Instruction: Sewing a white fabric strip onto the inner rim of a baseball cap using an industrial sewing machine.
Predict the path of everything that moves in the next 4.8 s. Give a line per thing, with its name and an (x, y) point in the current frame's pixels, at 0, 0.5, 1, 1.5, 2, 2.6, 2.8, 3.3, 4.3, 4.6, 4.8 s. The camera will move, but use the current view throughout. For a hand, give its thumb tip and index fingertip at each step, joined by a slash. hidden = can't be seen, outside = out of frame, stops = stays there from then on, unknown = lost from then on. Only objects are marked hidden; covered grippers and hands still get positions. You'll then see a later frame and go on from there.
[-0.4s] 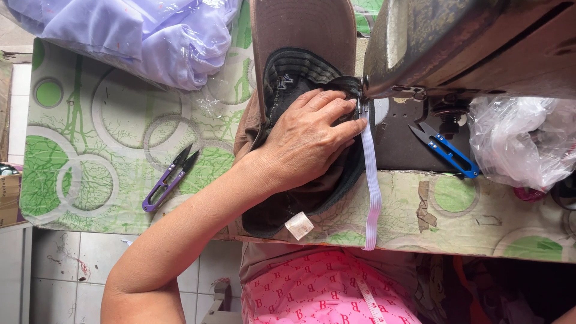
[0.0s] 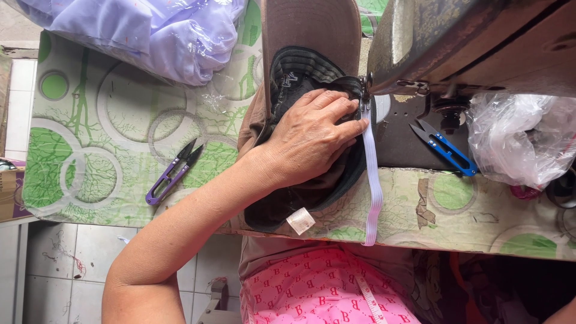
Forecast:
brown baseball cap: (301, 101) (303, 105) (306, 132) (315, 135) (317, 130) (312, 135) (314, 135) (319, 129) (318, 116) stops
white elastic strip: (373, 173) (373, 173) (373, 173) (372, 181) (383, 180) (378, 181) (374, 183) (368, 181) (367, 172) stops
left hand: (357, 137)/(365, 123) (355, 139)/(365, 126) (318, 271)/(315, 223) (350, 255)/(348, 255) (342, 205)/(352, 175) (360, 176)/(360, 170) (362, 176)/(358, 173) (358, 187)/(368, 160) (354, 172)/(369, 156) stops

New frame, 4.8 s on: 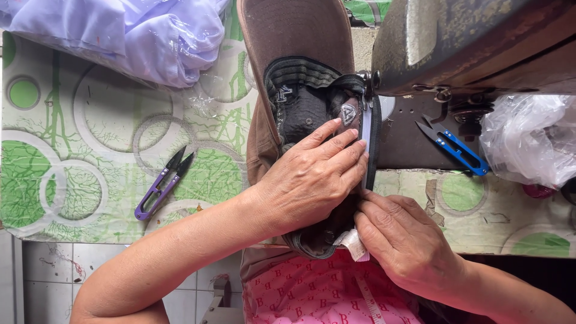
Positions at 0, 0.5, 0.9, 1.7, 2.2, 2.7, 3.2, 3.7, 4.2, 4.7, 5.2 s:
brown baseball cap: (309, 117) (309, 113) (308, 106) (308, 102) (306, 108) (306, 111) (308, 112) (308, 110) (306, 105) (303, 100) (305, 93)
white elastic strip: (365, 174) (365, 173) (363, 173) (367, 176) (378, 188) (373, 191) (374, 186) (370, 180) (369, 177) (363, 172) (368, 169)
left hand: (353, 173)/(366, 157) (351, 164)/(366, 150) (353, 155)/(367, 139) (357, 151)/(365, 149) (349, 181)/(348, 182) (349, 186)/(352, 183) (361, 184)/(352, 187) (359, 178)/(349, 186) (358, 176)/(362, 163) (357, 168)/(360, 157) (362, 158)/(363, 146)
right hand: (366, 227)/(356, 217) (371, 221)/(358, 209) (367, 218)/(360, 199) (375, 193)/(363, 185) (389, 184)/(374, 181) (388, 209)/(374, 198) (383, 198)/(376, 192) (371, 209)/(363, 193) (369, 216)/(361, 204) (368, 207)/(360, 196) (373, 192)/(363, 185)

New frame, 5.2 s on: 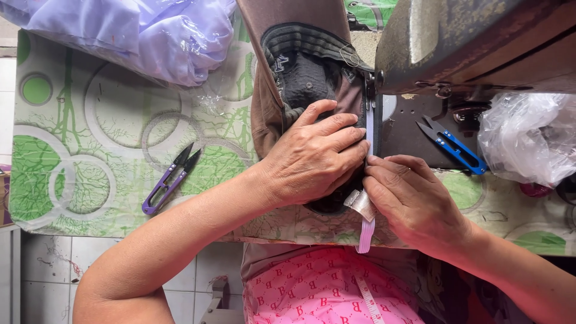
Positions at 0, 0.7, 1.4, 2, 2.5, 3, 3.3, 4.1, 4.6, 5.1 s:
brown baseball cap: (311, 93) (308, 83) (292, 111) (289, 122) (286, 128) (287, 123) (287, 122) (291, 111) (292, 106) (289, 102)
white elastic strip: (371, 164) (368, 158) (371, 194) (383, 199) (388, 203) (402, 194) (376, 187) (372, 177) (373, 172) (371, 168)
left hand: (365, 155)/(366, 144) (363, 138)/(357, 134) (329, 230)/(332, 228) (353, 176)/(368, 154) (366, 188)/(350, 181) (354, 175)/(358, 170) (358, 168)/(352, 179) (353, 163)/(368, 155) (357, 164)/(368, 152) (352, 160)/(365, 147)
right hand: (375, 188)/(365, 181) (376, 168)/(364, 165) (366, 183)/(363, 164) (387, 165)/(370, 163) (401, 151)/(377, 158) (401, 179)/(385, 183) (391, 202)/(375, 197) (380, 202)/(367, 194) (378, 206)/(369, 198) (378, 200)/(367, 196)

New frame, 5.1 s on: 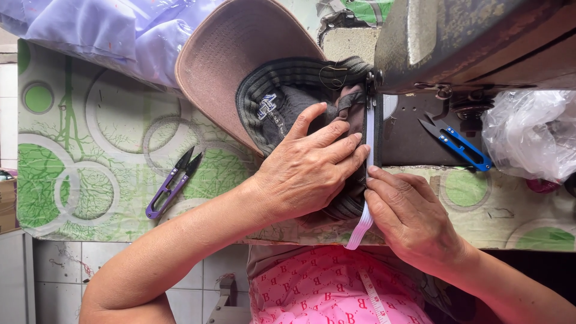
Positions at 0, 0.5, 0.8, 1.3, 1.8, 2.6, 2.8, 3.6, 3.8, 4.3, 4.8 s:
brown baseball cap: (286, 103) (286, 96) (284, 92) (281, 86) (284, 100) (282, 119) (280, 134) (277, 128) (277, 125) (273, 117) (273, 109)
white elastic strip: (371, 168) (371, 166) (368, 170) (366, 181) (372, 190) (384, 198) (395, 201) (387, 193) (403, 194) (373, 176) (375, 169)
left hand: (351, 161)/(364, 147) (349, 152)/(365, 137) (344, 144)/(359, 130) (347, 134)/(359, 121) (342, 178)/(333, 190) (348, 203)/(350, 215) (377, 232)/(370, 229) (382, 214)/(362, 167) (382, 211)/(358, 173) (377, 207)/(357, 170) (378, 220)/(369, 155)
right hand: (378, 201)/(367, 197) (382, 190)/(369, 184) (384, 176)/(368, 174) (383, 165)/(368, 164) (388, 162)/(369, 163) (389, 168)/(370, 166) (389, 166)/(375, 164) (389, 168)/(372, 162) (405, 148)/(387, 153) (384, 211)/(373, 196) (382, 207)/(373, 193)

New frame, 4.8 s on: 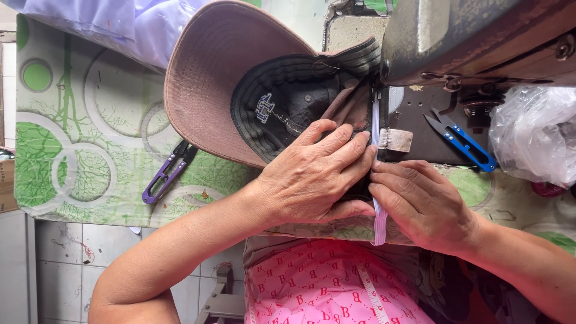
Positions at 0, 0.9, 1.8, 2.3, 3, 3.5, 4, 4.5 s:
brown baseball cap: (275, 97) (276, 89) (277, 79) (276, 71) (277, 64) stops
white elastic strip: (376, 164) (376, 160) (377, 172) (378, 176) (379, 172) stops
left hand: (376, 215)/(371, 149) (374, 201)/(370, 142) (375, 186)/(364, 133) (374, 175)/(365, 121) (372, 162)/(366, 112) (373, 159)/(362, 117) (374, 156)/(356, 116) (346, 152)/(335, 133)
right hand: (381, 202)/(373, 188) (384, 191)/(370, 177) (384, 168)/(371, 163) (383, 158)/(370, 155) (384, 148)/(372, 145) (381, 145)/(370, 139) (374, 146)/(369, 136) (387, 135)/(367, 135)

